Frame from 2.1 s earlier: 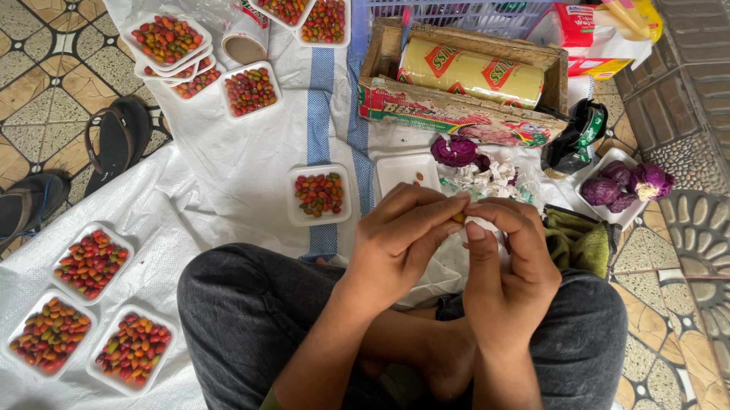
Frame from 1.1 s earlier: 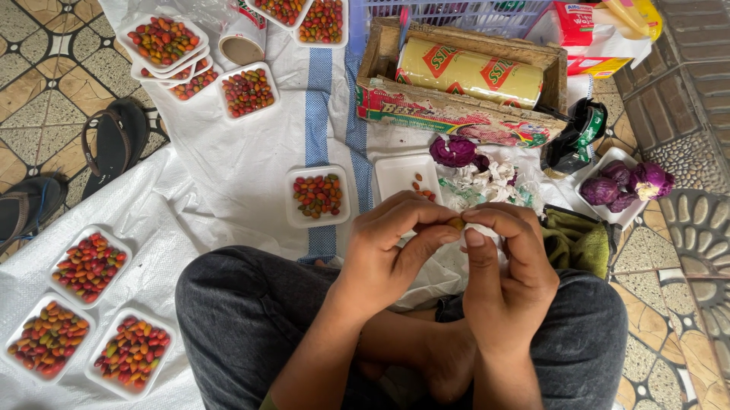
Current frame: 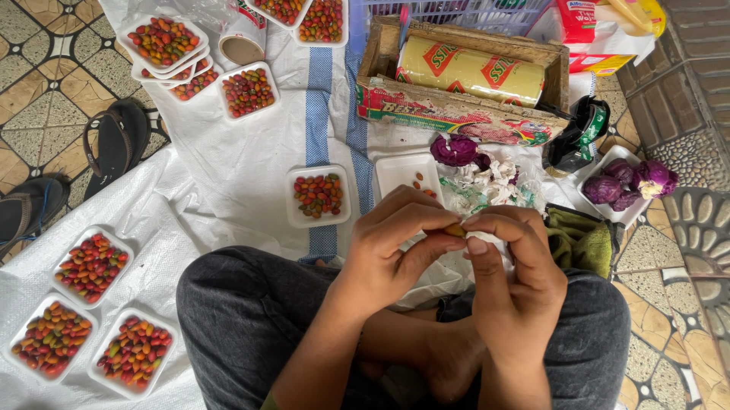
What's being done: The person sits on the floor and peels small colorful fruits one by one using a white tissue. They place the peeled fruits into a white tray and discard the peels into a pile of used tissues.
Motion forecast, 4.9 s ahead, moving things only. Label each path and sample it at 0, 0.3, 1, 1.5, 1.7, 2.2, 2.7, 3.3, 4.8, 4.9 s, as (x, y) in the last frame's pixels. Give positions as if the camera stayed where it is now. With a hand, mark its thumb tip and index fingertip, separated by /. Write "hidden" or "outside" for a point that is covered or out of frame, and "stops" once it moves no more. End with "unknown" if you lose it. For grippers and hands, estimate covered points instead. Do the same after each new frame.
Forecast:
crumpled white tissue: (485, 241) (489, 241) (495, 244) (499, 244) (501, 244) (501, 246) (503, 245) (507, 243) stops
small yellow-green oval fruit: (455, 230) (464, 233) (463, 223) (470, 225) (473, 229) (474, 227) (476, 223) (478, 225) (491, 232) (489, 230)
left hand: (458, 239)/(455, 221) (467, 238)/(468, 221) (466, 234)/(462, 213) (474, 240)/(475, 209) (479, 244)/(479, 217) (470, 229)/(475, 213) (473, 227)/(474, 212) (477, 236)/(472, 212) (479, 234)/(488, 220) (478, 232)/(485, 217)
right hand: (476, 235)/(468, 229) (479, 232)/(472, 226) (488, 235)/(483, 230) (489, 236)/(485, 230) (495, 234)/(490, 228) (492, 234)/(490, 227) (497, 232)/(497, 224) stops

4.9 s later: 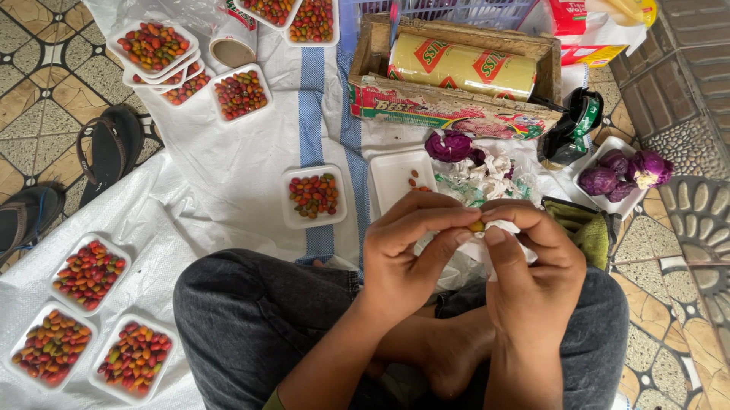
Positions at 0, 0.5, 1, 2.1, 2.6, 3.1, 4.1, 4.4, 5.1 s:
crumpled white tissue: (501, 241) (498, 243) (500, 238) (502, 245) (503, 244) (504, 245) (517, 241) stops
small yellow-green oval fruit: (477, 227) (470, 221) (472, 222) (472, 221) (474, 223) (475, 222) (483, 233) (473, 220) (465, 218)
left hand: (467, 228)/(473, 213) (464, 226)/(469, 200) (465, 223)/(469, 215) (466, 231)/(465, 212) (468, 229)/(467, 211) (469, 231)/(472, 205) (479, 242)/(490, 217) (471, 230)/(473, 208) (459, 227)/(473, 197)
right hand: (493, 227)/(491, 221) (483, 228)/(486, 219) (485, 223)/(492, 213) (486, 234)/(493, 227) (491, 228)/(496, 222) (492, 230)/(498, 220) (502, 224)/(511, 218) (488, 227)/(493, 223) (504, 224)/(510, 218)

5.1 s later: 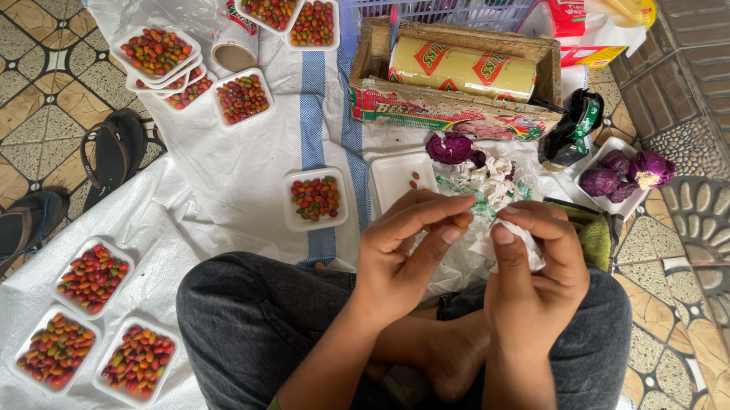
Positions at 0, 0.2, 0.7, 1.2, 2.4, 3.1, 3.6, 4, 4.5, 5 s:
crumpled white tissue: (513, 243) (512, 248) (505, 249) (482, 246) (478, 243) (495, 235) (511, 235) (519, 233) (536, 231) (544, 236)
small yellow-green oval fruit: (462, 220) (464, 228) (483, 236) (462, 226) (361, 183) hidden hidden hidden hidden hidden
left hand: (457, 229)/(470, 199) (465, 235)/(464, 216) (462, 238)/(484, 232) (460, 232)/(458, 215) (357, 196)/(359, 175) (302, 198)/(285, 195) (286, 192)/(281, 191) (302, 179)/(290, 178) (391, 180)/(407, 165) (385, 180)/(393, 173)
right hand: (501, 226)/(508, 219) (500, 233)/(502, 227) (498, 230)/(501, 221) (463, 229)/(466, 221) (478, 223)/(481, 216) (494, 220)/(498, 205) (515, 218)/(525, 204) (527, 215)/(537, 204) (547, 213)/(553, 202) (559, 217)/(565, 206)

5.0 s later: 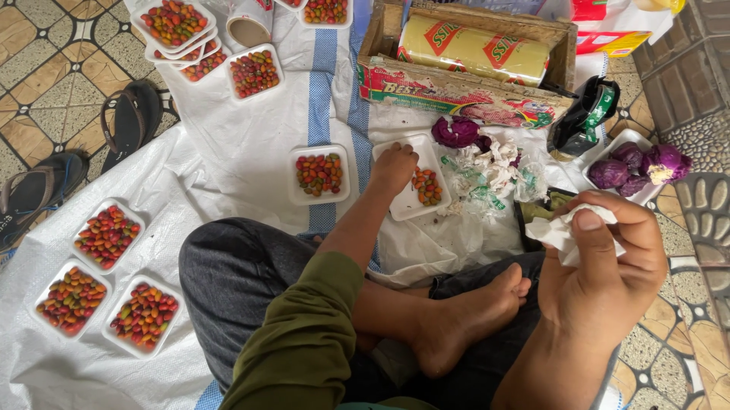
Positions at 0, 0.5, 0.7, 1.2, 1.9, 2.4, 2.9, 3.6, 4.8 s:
crumpled white tissue: (567, 232) (561, 231) (539, 225) (505, 232) (524, 239) (522, 239) (538, 273) (523, 320) (534, 321)
left hand: (402, 170)/(410, 164) (411, 159)/(414, 156) (443, 151)/(445, 136) (482, 212)/(488, 199) (479, 390)/(494, 376) unknown
right hand: (585, 214)/(592, 202) (573, 213)/(578, 201) (546, 207)/(552, 193) (492, 213)/(496, 200) (536, 222)/(527, 211) (535, 218)/(527, 204) (541, 260)/(541, 242) (521, 319)/(510, 294) (534, 306)/(537, 291)

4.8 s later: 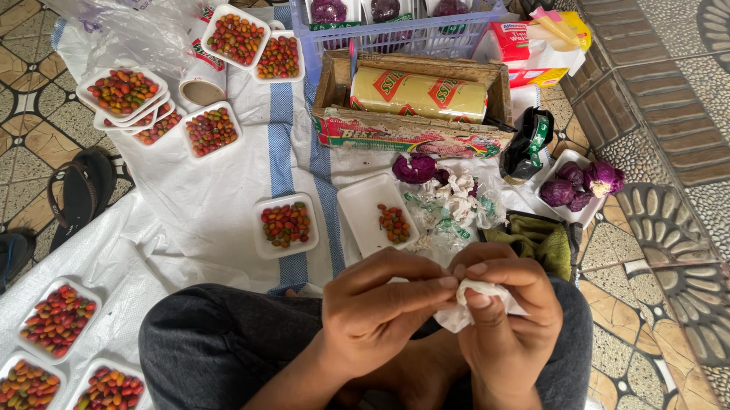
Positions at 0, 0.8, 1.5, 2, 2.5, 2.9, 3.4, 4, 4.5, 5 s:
crumpled white tissue: (474, 304) (472, 268) (471, 255) (461, 271) (470, 268) (469, 271) (473, 266) (468, 272) stops
left hand: (446, 302)/(453, 288) (442, 263)/(442, 246) (446, 264)/(436, 248) (436, 254)/(435, 240) (445, 261)/(441, 249) (439, 261)/(440, 243) (441, 260)/(440, 244) (439, 258)/(438, 243) (443, 259)/(442, 243) (447, 262)/(444, 243)
right hand: (472, 291)/(475, 278) (468, 255)/(475, 251) (465, 239)/(471, 238) (448, 259)/(453, 237) (465, 251)/(455, 243) (473, 249)/(457, 245) (465, 250)/(457, 247) (462, 254)/(458, 247) (464, 255)/(461, 242) (473, 258)/(464, 244)

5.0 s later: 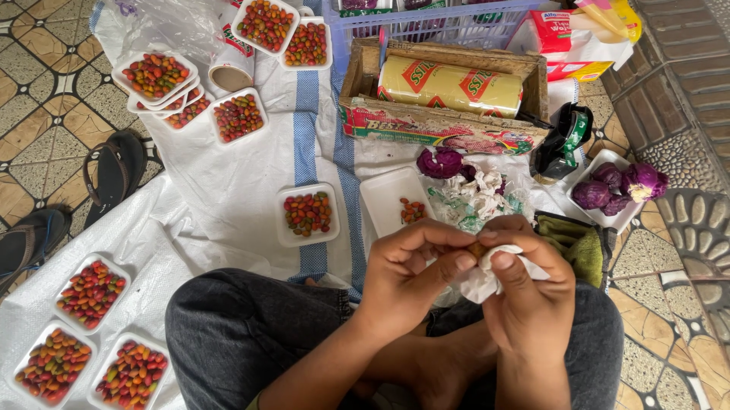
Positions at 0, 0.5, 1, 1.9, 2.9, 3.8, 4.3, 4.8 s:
crumpled white tissue: (496, 272) (496, 269) (487, 264) (478, 254) (494, 263) (495, 262) (485, 271) (494, 263)
small orange-brown oval fruit: (477, 249) (475, 251) (468, 244) (460, 232) (467, 245) (466, 239) (467, 242) (458, 230)
left hand: (470, 259)/(468, 240) (471, 260)/(471, 242) (467, 252)/(470, 236) (457, 236)/(460, 215) (472, 264)/(466, 234) (470, 250)/(465, 228) (467, 250)/(465, 231) (458, 242)/(460, 216)
right hand: (498, 257)/(489, 242) (495, 251)/(488, 243) (484, 244)/(478, 240) (505, 248)/(478, 217) (482, 243)/(478, 240) (483, 244)/(487, 237) (484, 245)/(479, 235) (492, 242)/(494, 232)

